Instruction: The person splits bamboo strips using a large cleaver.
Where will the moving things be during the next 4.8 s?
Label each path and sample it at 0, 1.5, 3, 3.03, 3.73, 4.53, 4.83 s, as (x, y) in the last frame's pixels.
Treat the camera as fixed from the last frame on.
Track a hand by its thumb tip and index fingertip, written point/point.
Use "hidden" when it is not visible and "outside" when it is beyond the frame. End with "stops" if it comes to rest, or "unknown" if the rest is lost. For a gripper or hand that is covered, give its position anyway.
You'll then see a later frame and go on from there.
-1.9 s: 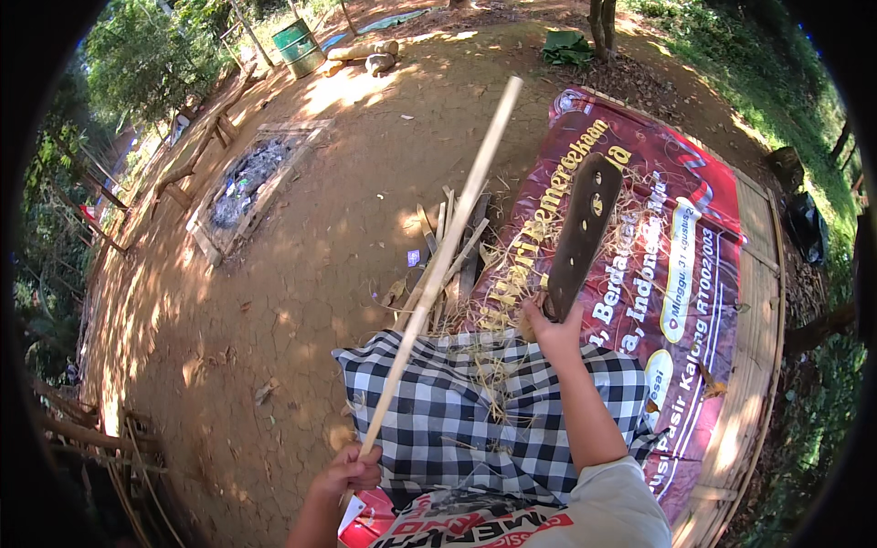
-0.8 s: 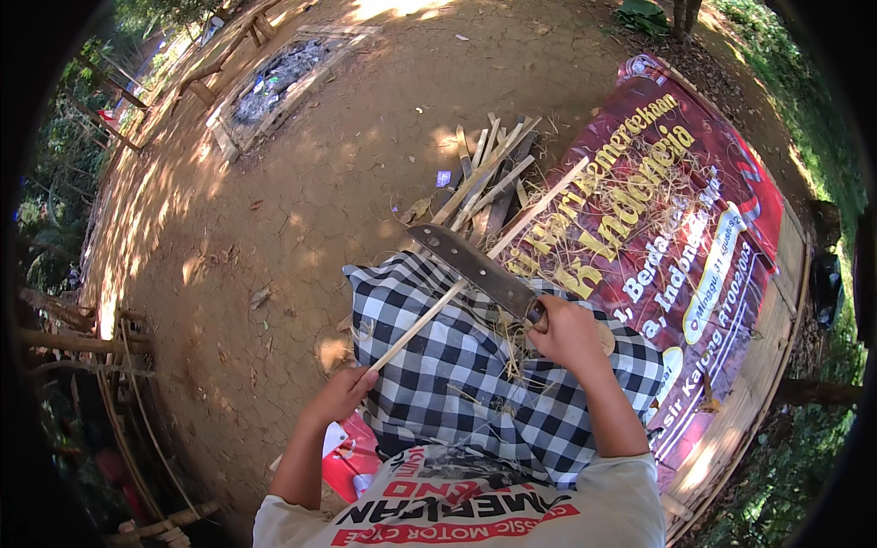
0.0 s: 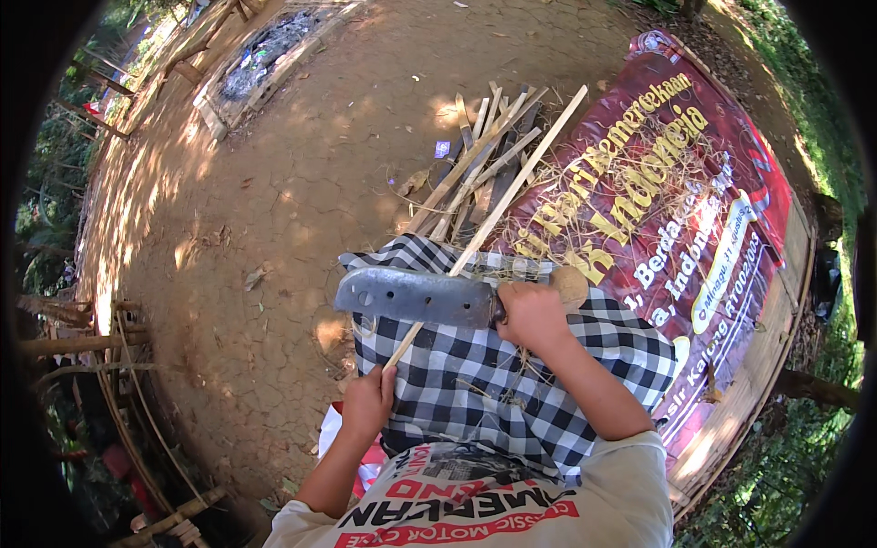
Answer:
long pale bamboo strip: (462, 262) (466, 266) (473, 254) (472, 254) (484, 263) (498, 267) (494, 256)
large cleaver with wooden handle: (432, 299) (419, 300) (415, 306) (424, 300) (557, 189) (661, 172) (691, 202)
right hand: (505, 313)/(513, 300) (493, 314)/(500, 301) (490, 314)/(495, 303) (500, 307)/(503, 296) (593, 248)/(601, 240) (657, 233)/(662, 236) (648, 255)/(649, 257)

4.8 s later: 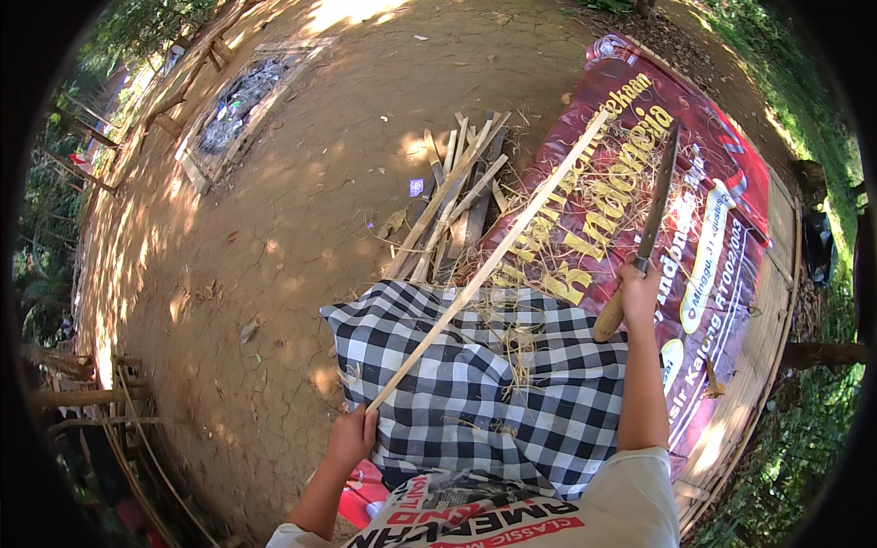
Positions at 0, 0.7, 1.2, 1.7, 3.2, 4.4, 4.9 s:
long pale bamboo strip: (469, 292) (454, 291) (440, 287) (433, 286) (419, 305) (447, 313) (451, 303)
large cleaver with wooden handle: (658, 205) (404, 351) (385, 338) (407, 310) (432, 280) (556, 218) (452, 288)
left hand: (374, 413)/(367, 420) (370, 400)/(360, 426) (368, 394)/(351, 418) (372, 392)/(357, 420) (369, 389)/(355, 416) (368, 420)/(364, 448) (364, 411)/(358, 438)
right hand: (621, 268)/(622, 269) (477, 363)/(479, 347) (455, 365)/(462, 351) (469, 348)/(477, 336) (496, 310)/(501, 298) (544, 284)/(549, 278) (501, 342)/(500, 323)

